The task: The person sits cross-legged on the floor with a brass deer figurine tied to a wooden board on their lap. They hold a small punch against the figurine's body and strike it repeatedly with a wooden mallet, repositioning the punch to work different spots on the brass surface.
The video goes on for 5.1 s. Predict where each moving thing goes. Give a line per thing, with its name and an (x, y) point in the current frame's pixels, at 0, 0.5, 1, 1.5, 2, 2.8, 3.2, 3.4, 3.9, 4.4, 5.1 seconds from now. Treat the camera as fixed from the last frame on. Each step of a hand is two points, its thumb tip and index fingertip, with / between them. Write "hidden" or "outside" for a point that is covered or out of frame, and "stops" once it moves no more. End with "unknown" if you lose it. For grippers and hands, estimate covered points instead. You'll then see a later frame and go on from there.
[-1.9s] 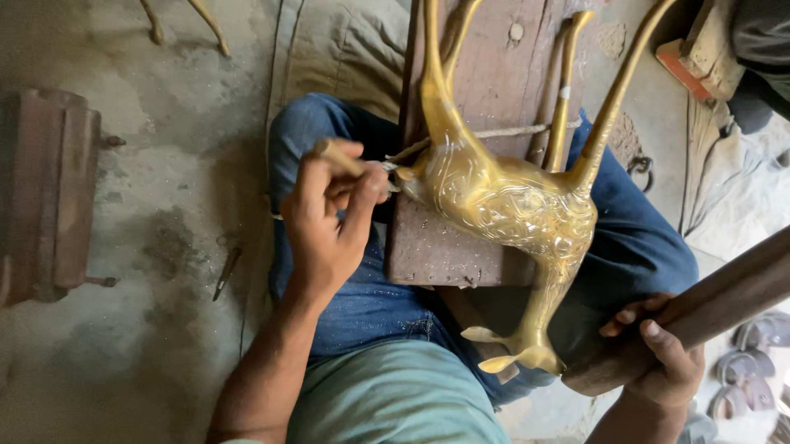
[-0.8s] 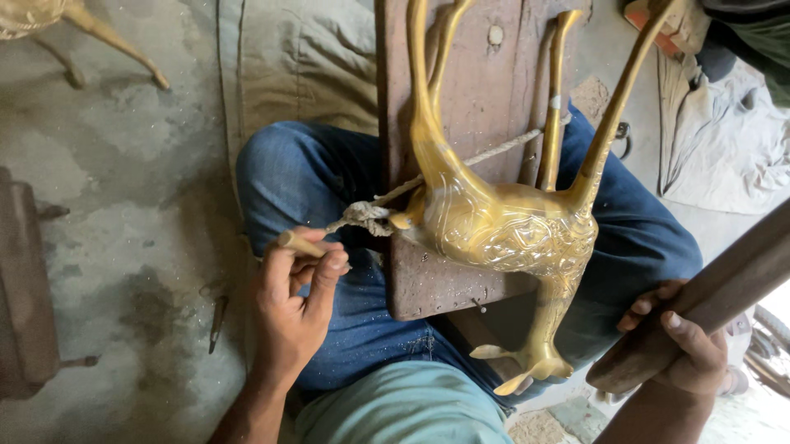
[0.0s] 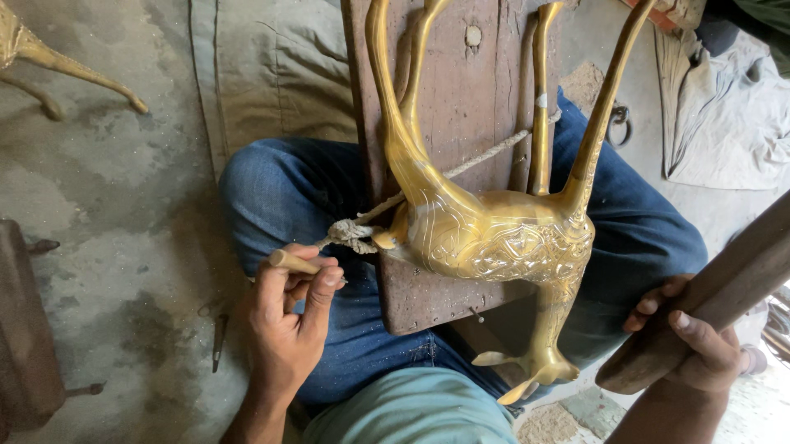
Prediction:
small metal punch: (304, 266) (307, 263) (313, 258) (315, 258) (312, 257) (458, 142) (481, 132) (488, 126) (493, 131) (483, 132) (495, 127)
wooden mallet stick: (710, 296) (711, 294) (709, 295) (706, 295) (702, 301) (700, 301) (742, 208) outside outside outside (662, 50)
left hand: (332, 274)/(317, 256) (334, 270)/(321, 252) (340, 267)/(327, 248) (342, 266)/(328, 247) (338, 268)/(325, 247) (476, 177)/(462, 125) (495, 164)/(475, 120) (506, 157)/(482, 118) (511, 156)/(483, 121) (507, 154)/(475, 125) (517, 156)/(488, 127)
right hand: (680, 323)/(670, 300) (682, 323)/(672, 301) (683, 322)/(672, 299) (683, 322)/(672, 299) (682, 324)/(672, 301) (681, 314)/(669, 294) (681, 271)/(700, 264) (702, 196)/(749, 173) (710, 104)/outside (723, 75)/outside (740, 56)/(717, 12)

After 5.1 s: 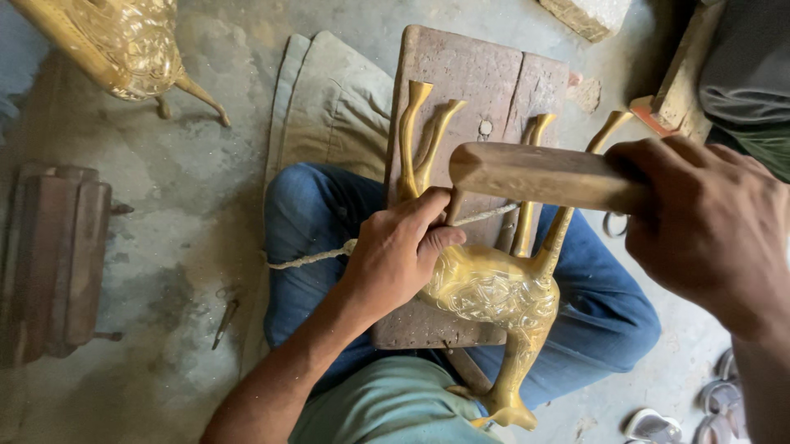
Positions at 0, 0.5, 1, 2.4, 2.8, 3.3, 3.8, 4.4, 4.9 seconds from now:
small metal punch: (453, 211) (469, 208) (469, 221) (463, 237) (457, 242) (454, 244) (450, 250) (442, 259) (439, 266)
wooden mallet stick: (586, 181) (615, 190) (619, 201) (620, 176) (580, 214) (584, 210) (577, 208) (608, 180) (602, 199)
left hand: (465, 233)/(449, 210) (472, 234)/(460, 208) (465, 239)/(466, 211) (464, 264)/(458, 231) (462, 267)/(451, 239) (454, 265)/(446, 244) (453, 269)/(445, 248) (450, 286)/(440, 255) (448, 290)/(435, 267)
right hand: (635, 197)/(623, 165) (652, 200)/(640, 166) (645, 219)/(635, 187) (624, 230)/(624, 195) (628, 225)/(611, 193) (624, 219)/(616, 185) (622, 212)/(609, 193) (631, 215)/(620, 185) (636, 225)/(618, 194)

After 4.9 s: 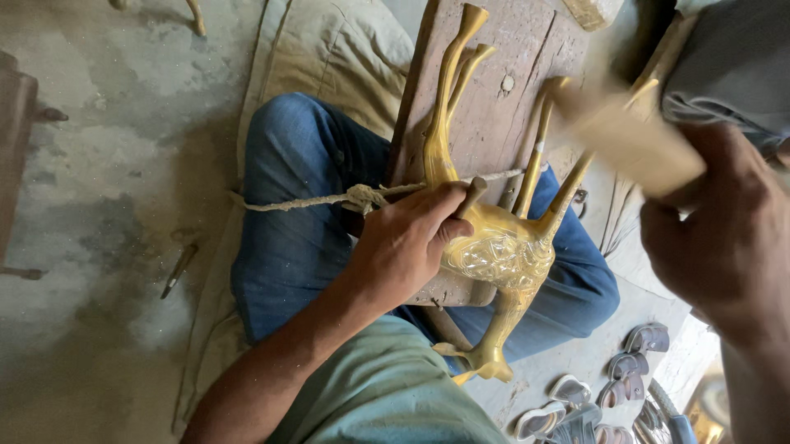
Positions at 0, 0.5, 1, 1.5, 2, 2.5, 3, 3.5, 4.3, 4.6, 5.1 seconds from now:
engraved brass deer figurine: (490, 245) (490, 245) (490, 245) (490, 245) (490, 245) (490, 245) (490, 245) (490, 245) (484, 243) (483, 254) (515, 305)
small metal punch: (468, 202) (457, 212) (452, 216) (433, 235) hidden hidden hidden hidden (367, 235) (402, 249) (550, 226)
wooden mallet stick: (639, 148) (626, 161) (610, 173) (584, 203) (523, 276) (488, 290) (465, 322) (467, 336) (601, 206) (591, 219) (587, 345)
left hand: (473, 228)/(464, 203) (466, 237)/(454, 209) (463, 240)/(446, 221) (445, 254)/(437, 241) (431, 261)/(422, 245) (428, 270)/(424, 251) (425, 280)/(428, 259) (434, 294)/(437, 276) (390, 245)/(375, 237) (425, 254)/(412, 242) (558, 244)/(564, 216)
right hand: (665, 175)/(659, 143) (666, 182)/(663, 141) (666, 180)/(667, 162) (656, 214)/(641, 177) (614, 267)/(584, 213) (575, 259)/(545, 220) (526, 277)/(523, 246) (502, 282)/(514, 249) (564, 237)/(560, 204) (560, 245)/(550, 218) (573, 339)/(564, 314)

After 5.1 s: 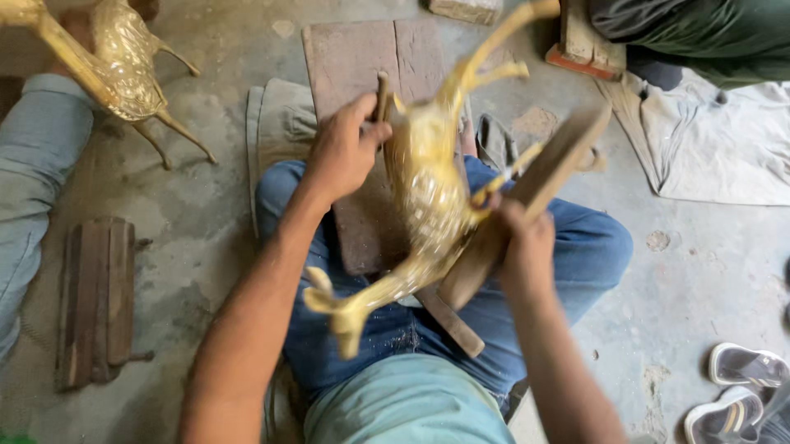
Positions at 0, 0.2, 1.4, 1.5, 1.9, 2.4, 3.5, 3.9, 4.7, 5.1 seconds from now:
engraved brass deer figurine: (432, 197) (427, 253) (474, 253) stops
small metal punch: (381, 109) (390, 168) (458, 191) (490, 197) (533, 234) (534, 236) (506, 207) (474, 203) (484, 204) (519, 218)
wooden mallet stick: (525, 206) (511, 276) (612, 277) (627, 268) (610, 277) (563, 290) (564, 227) (547, 193) (574, 193) (594, 283)
left hand: (398, 118)/(388, 97) (399, 183)/(392, 162) (476, 209)/(466, 196) (499, 219)/(500, 193) (515, 232)/(542, 226) (515, 234)/(533, 230) (497, 219)/(508, 199) (486, 214)/(471, 200) (494, 220)/(481, 203) (506, 228)/(524, 206)
right hand: (500, 202)/(495, 193) (480, 280)/(484, 258) (576, 309)/(592, 293) (585, 301)/(608, 282) (561, 309)/(589, 289) (549, 326)/(571, 298) (601, 251)/(609, 217) (599, 205)/(584, 168) (605, 241)/(607, 204) (552, 316)/(572, 296)

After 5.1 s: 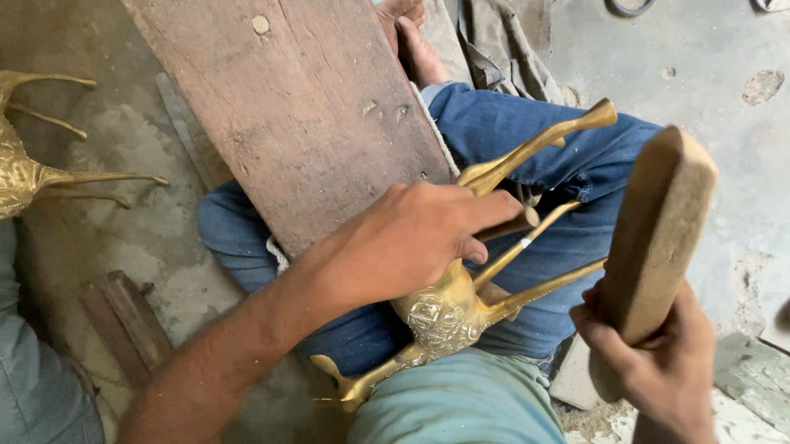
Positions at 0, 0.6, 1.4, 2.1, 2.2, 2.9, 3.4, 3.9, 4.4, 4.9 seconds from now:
small metal punch: (504, 227) (531, 258) (531, 255) (443, 222) (444, 226) (446, 255) (512, 245) (527, 260) (519, 263) hidden
wooden mallet stick: (648, 259) (674, 296) (658, 275) (550, 176) (549, 193) (601, 218) (632, 260) (643, 283) (602, 278) (554, 206)
left hand: (488, 246)/(510, 206) (502, 266)/(541, 239) (497, 265)/(531, 241) (453, 249)/(440, 220) (446, 249)/(426, 229) (445, 276)/(445, 235) (480, 254)/(517, 231) (492, 261)/(518, 245) (484, 265)/(515, 248) (437, 263)/(432, 228)
right hand: (587, 316)/(615, 280) (570, 321)/(613, 293) (568, 304)/(609, 274) (638, 217)/(632, 143) (652, 206)/(622, 121) (622, 238)/(637, 175) (569, 298)/(598, 270) (564, 300)/(596, 278) (557, 318)/(584, 292) (634, 225)/(632, 153)

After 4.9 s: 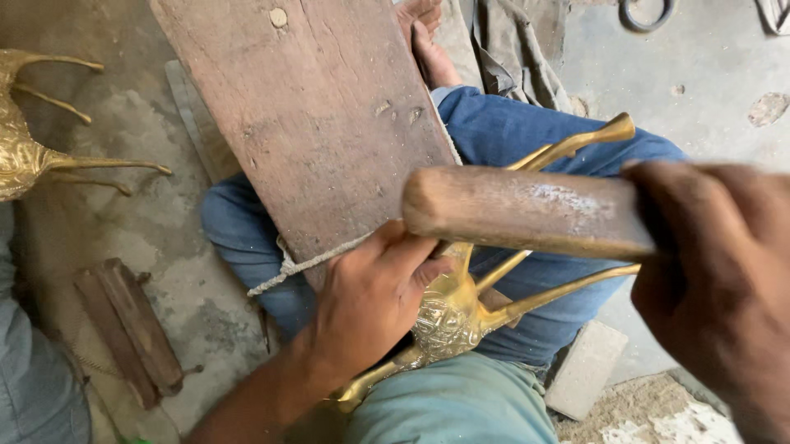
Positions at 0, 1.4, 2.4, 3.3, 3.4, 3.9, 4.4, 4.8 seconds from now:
small metal punch: hidden (519, 263) (486, 261) (402, 244) (409, 246) (444, 258) (483, 272) (495, 300)
wooden mallet stick: (568, 215) (690, 293) (712, 252) (525, 169) (538, 219) (587, 255) (741, 271) (689, 314)
left hand: (445, 267)/(442, 231) (484, 269)/(512, 244) (448, 273)/(478, 252) (419, 266)/(400, 248) (415, 270)/(403, 238) (413, 283)/(405, 254) (450, 272)/(480, 254) (461, 275)/(503, 268)
right hand: (649, 238)/(652, 166) (606, 309)/(650, 280) (648, 280)/(667, 252) (576, 183)/(576, 98) (606, 226)/(560, 152) (664, 281)/(672, 222) (672, 298)/(749, 269) (642, 302)/(668, 281)

